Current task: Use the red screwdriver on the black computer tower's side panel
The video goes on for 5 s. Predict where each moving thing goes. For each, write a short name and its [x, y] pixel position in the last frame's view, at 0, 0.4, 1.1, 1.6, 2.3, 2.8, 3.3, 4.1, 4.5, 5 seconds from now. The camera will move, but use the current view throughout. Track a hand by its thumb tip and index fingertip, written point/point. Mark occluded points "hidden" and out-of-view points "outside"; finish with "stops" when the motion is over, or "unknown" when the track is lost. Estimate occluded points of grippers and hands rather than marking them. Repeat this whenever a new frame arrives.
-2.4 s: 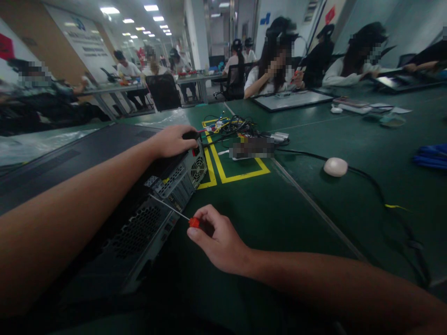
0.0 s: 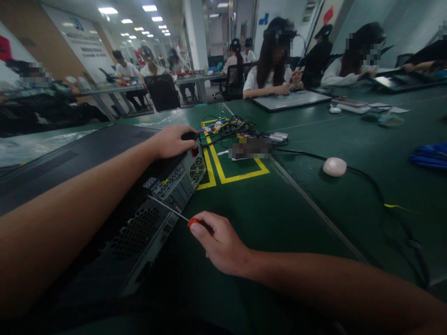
right hand: [183, 225]/[190, 233] [181, 236]/[194, 226] [181, 235]/[193, 227] [182, 233]/[193, 227] [184, 228]/[191, 231] [179, 237]/[190, 226] [175, 237]/[192, 228] [177, 236]/[192, 228] [180, 234]/[192, 228] [183, 229]/[191, 230]

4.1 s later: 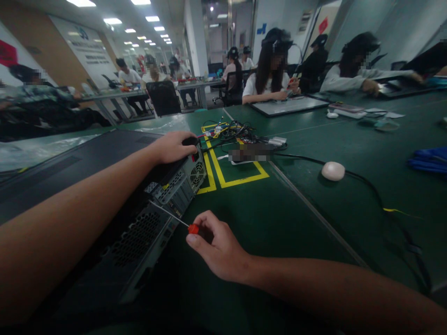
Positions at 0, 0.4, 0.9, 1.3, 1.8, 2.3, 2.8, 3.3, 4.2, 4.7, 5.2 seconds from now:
right hand: [177, 241]/[192, 233] [180, 239]/[192, 233] [183, 234]/[191, 235] [182, 238]/[190, 232] [181, 240]/[192, 232] [181, 240]/[192, 232] [183, 234]/[191, 235] [180, 242]/[192, 231] [175, 242]/[192, 233] [179, 239]/[191, 233] [182, 237]/[190, 233]

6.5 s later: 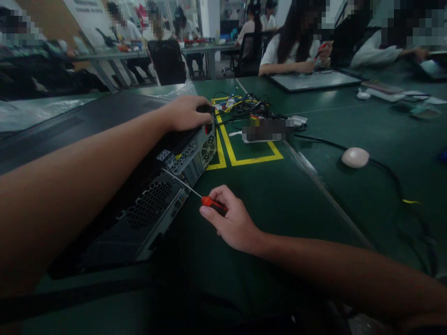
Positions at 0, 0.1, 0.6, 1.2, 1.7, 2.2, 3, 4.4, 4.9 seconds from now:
right hand: [194, 209]/[208, 206] [192, 210]/[208, 206] [190, 210]/[205, 206] [191, 212]/[205, 204] [191, 211]/[206, 204] [190, 212]/[206, 205] [198, 200]/[199, 210] [188, 212]/[204, 207] [189, 209]/[203, 208]

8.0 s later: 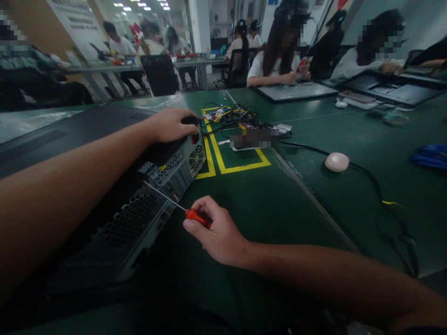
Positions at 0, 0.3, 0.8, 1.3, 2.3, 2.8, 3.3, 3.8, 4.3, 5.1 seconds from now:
right hand: [170, 227]/[192, 217] [171, 226]/[191, 216] [171, 226]/[191, 216] [171, 225]/[190, 216] [173, 225]/[194, 216] [173, 224]/[193, 215] [176, 220]/[192, 216] [184, 212]/[193, 210] [174, 221]/[199, 211] [184, 219]/[196, 209]

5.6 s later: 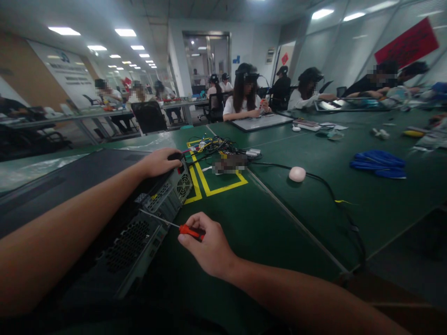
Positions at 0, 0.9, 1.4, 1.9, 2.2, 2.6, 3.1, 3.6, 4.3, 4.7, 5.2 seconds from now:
left hand: [181, 163]/[182, 156] [182, 163]/[182, 156] [183, 166]/[180, 160] [198, 161]/[194, 165] [195, 161]/[190, 156] [195, 165]/[191, 156] stops
right hand: [175, 239]/[185, 232] [178, 232]/[181, 232] [177, 246]/[186, 234] [176, 244]/[184, 238] [178, 242]/[185, 238] [179, 237]/[181, 239] [177, 244]/[185, 236] [176, 244]/[185, 237] [174, 243]/[183, 237] [175, 242]/[183, 237] [176, 234]/[179, 242]

